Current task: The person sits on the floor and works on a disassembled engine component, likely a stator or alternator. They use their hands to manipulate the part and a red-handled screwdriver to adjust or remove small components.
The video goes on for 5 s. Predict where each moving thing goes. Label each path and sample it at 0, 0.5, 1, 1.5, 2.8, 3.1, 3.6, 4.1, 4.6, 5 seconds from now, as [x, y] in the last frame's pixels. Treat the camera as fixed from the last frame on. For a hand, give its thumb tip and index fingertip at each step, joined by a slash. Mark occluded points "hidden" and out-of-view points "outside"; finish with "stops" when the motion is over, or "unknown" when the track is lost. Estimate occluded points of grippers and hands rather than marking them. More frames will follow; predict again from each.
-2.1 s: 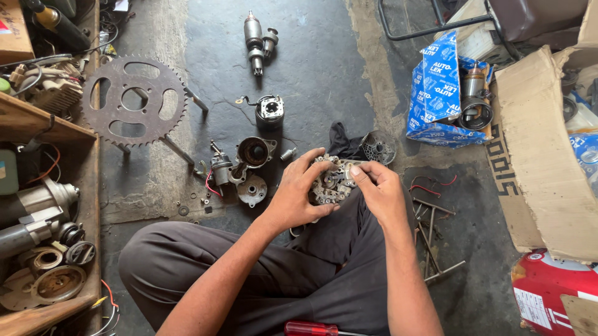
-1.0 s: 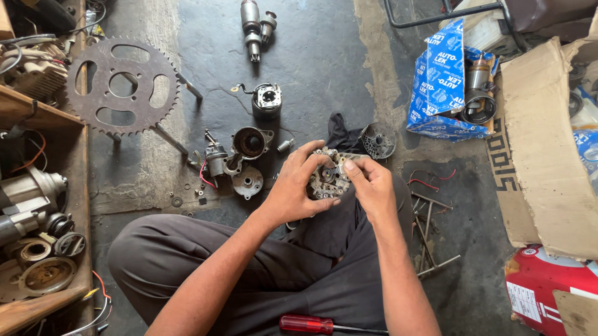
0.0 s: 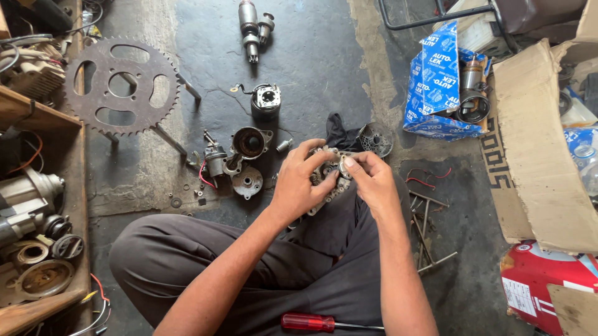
small metal screw: hidden hidden [361, 199] [365, 192] [371, 177] hidden hidden hidden hidden hidden
left hand: [334, 175]/[332, 158] [334, 179]/[331, 159] [327, 189]/[328, 168] [331, 182]/[331, 162] [338, 178]/[336, 159] stops
right hand: [350, 161]/[348, 162] [374, 201]/[371, 193] [359, 203]/[355, 193] [376, 196]/[367, 184] [374, 184]/[376, 175] [360, 177]/[365, 172] [356, 178]/[359, 171] [348, 171]/[360, 174] [354, 176]/[366, 173] [352, 176]/[365, 172]

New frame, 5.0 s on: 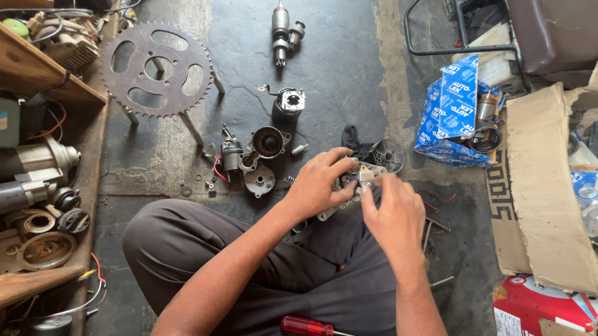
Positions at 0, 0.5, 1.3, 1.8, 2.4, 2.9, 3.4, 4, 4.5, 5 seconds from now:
red-handled screwdriver: [320, 329] [320, 329] [320, 329] [320, 329] [320, 329] [320, 329] [286, 327] [537, 245] [529, 238] [533, 208]
left hand: [352, 185]/[354, 166] [351, 186]/[353, 166] [353, 187]/[354, 167] [351, 192]/[353, 167] [355, 201]/[353, 165] [352, 201]/[351, 165] [358, 191]/[349, 158] [366, 197]/[363, 164] stops
right hand: [364, 187]/[377, 185] [365, 186]/[373, 188] [399, 166]/[398, 158] [372, 161]/[373, 162] [365, 169]/[367, 160] [364, 163]/[372, 167] [288, 327]/[275, 302] [548, 255]/[562, 234] [548, 241]/[575, 226] [559, 213]/[596, 201]

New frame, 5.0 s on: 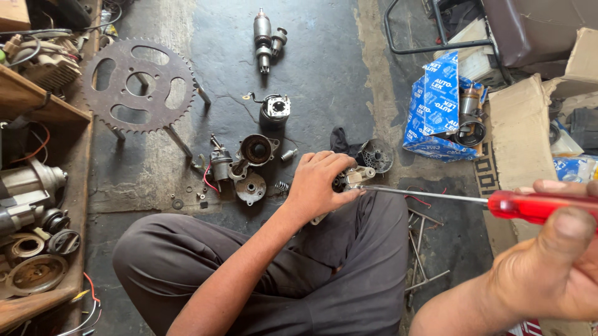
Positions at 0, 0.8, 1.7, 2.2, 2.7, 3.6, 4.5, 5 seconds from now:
red-handled screwdriver: [509, 204] [540, 181] [473, 160] [488, 159] [478, 169] [485, 160] stops
left hand: [359, 194]/[352, 166] [370, 194]/[370, 164] [377, 187]/[370, 175] [378, 184]/[385, 173] [376, 188]/[372, 175] [378, 184]/[385, 175] [381, 189]/[389, 166] [378, 185]/[387, 172]
right hand: [538, 205]/[573, 191] [467, 174]/[466, 158] [395, 176]/[410, 161] [411, 179]/[407, 157] [395, 177]/[403, 165] [402, 177]/[406, 156] [407, 175]/[411, 155] [409, 179]/[412, 155]

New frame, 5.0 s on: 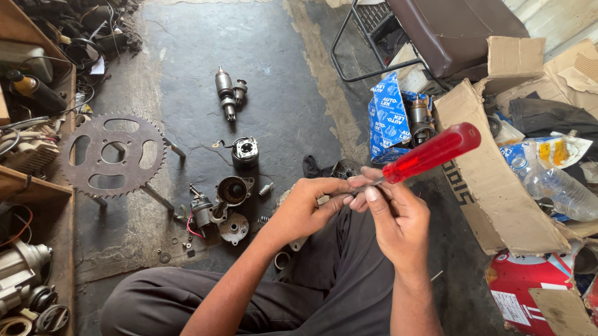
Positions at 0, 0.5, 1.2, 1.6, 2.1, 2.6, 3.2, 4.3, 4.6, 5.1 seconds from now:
silver alternator body: [323, 202] [324, 201] [322, 201] [316, 215] stops
red-handled screwdriver: [411, 163] [413, 163] [403, 171] [423, 151] [410, 140] [408, 137] [409, 150] [399, 151] [403, 142] [399, 142]
left hand: [348, 203]/[353, 189] [347, 203]/[351, 190] [346, 204]/[346, 191] [332, 189]/[339, 176] [333, 188]/[337, 175] [338, 185]/[339, 174] [341, 188]/[339, 177] [343, 187]/[335, 179] [337, 189]/[344, 173] [337, 188]/[341, 175]
right hand: [370, 191]/[368, 169] [368, 191]/[370, 172] [363, 194]/[360, 178] [374, 172]/[370, 161] [364, 171]/[359, 157] [360, 169]/[360, 152] [358, 170]/[361, 157] [352, 174]/[359, 160] [357, 174]/[354, 157] [354, 176]/[352, 160]

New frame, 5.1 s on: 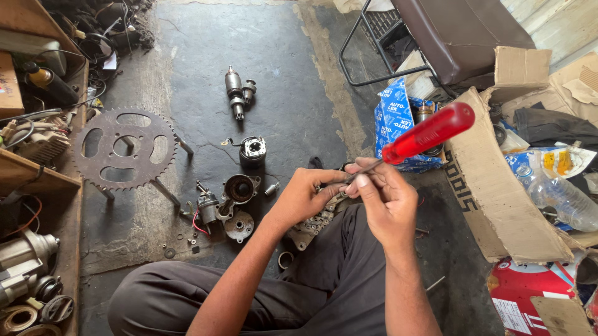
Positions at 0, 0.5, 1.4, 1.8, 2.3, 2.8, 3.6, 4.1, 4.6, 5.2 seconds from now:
red-handled screwdriver: [407, 146] [414, 151] [410, 155] [402, 151] [405, 152] [403, 144] [429, 135] [427, 143] [423, 137] [398, 137]
left hand: [344, 189]/[348, 176] [344, 188]/[345, 178] [348, 192]/[340, 176] [340, 190]/[343, 179] [345, 192]/[343, 179] [320, 241]/[298, 185] [320, 231]/[302, 186] stops
right hand: [361, 177]/[360, 162] [360, 177]/[359, 161] [357, 174]/[366, 168] [357, 176]/[354, 165] [480, 138]/[437, 115] [481, 94]/[440, 114] [448, 111]/[420, 147] [474, 115]/[429, 151] [474, 99]/[421, 150] [459, 90]/[425, 109]

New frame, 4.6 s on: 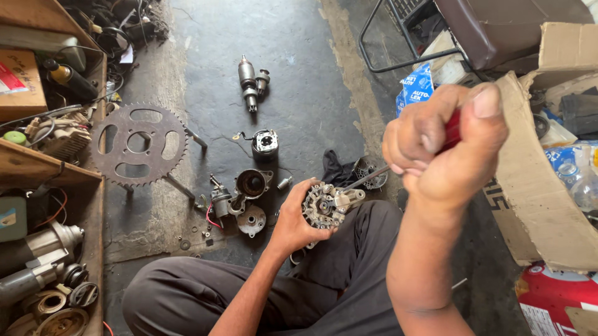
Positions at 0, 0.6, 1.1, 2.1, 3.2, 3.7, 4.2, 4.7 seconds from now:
red-handled screwdriver: [443, 138] [414, 139] [416, 160] [417, 126] [554, 162] [489, 207] [488, 202] [490, 199]
right hand: [506, 97]/[441, 152] [487, 87]/[446, 107] [499, 117]/[472, 153] [512, 86]/[447, 93] outside/[544, 152] outside/[500, 192] outside/[506, 188] outside/[511, 184]

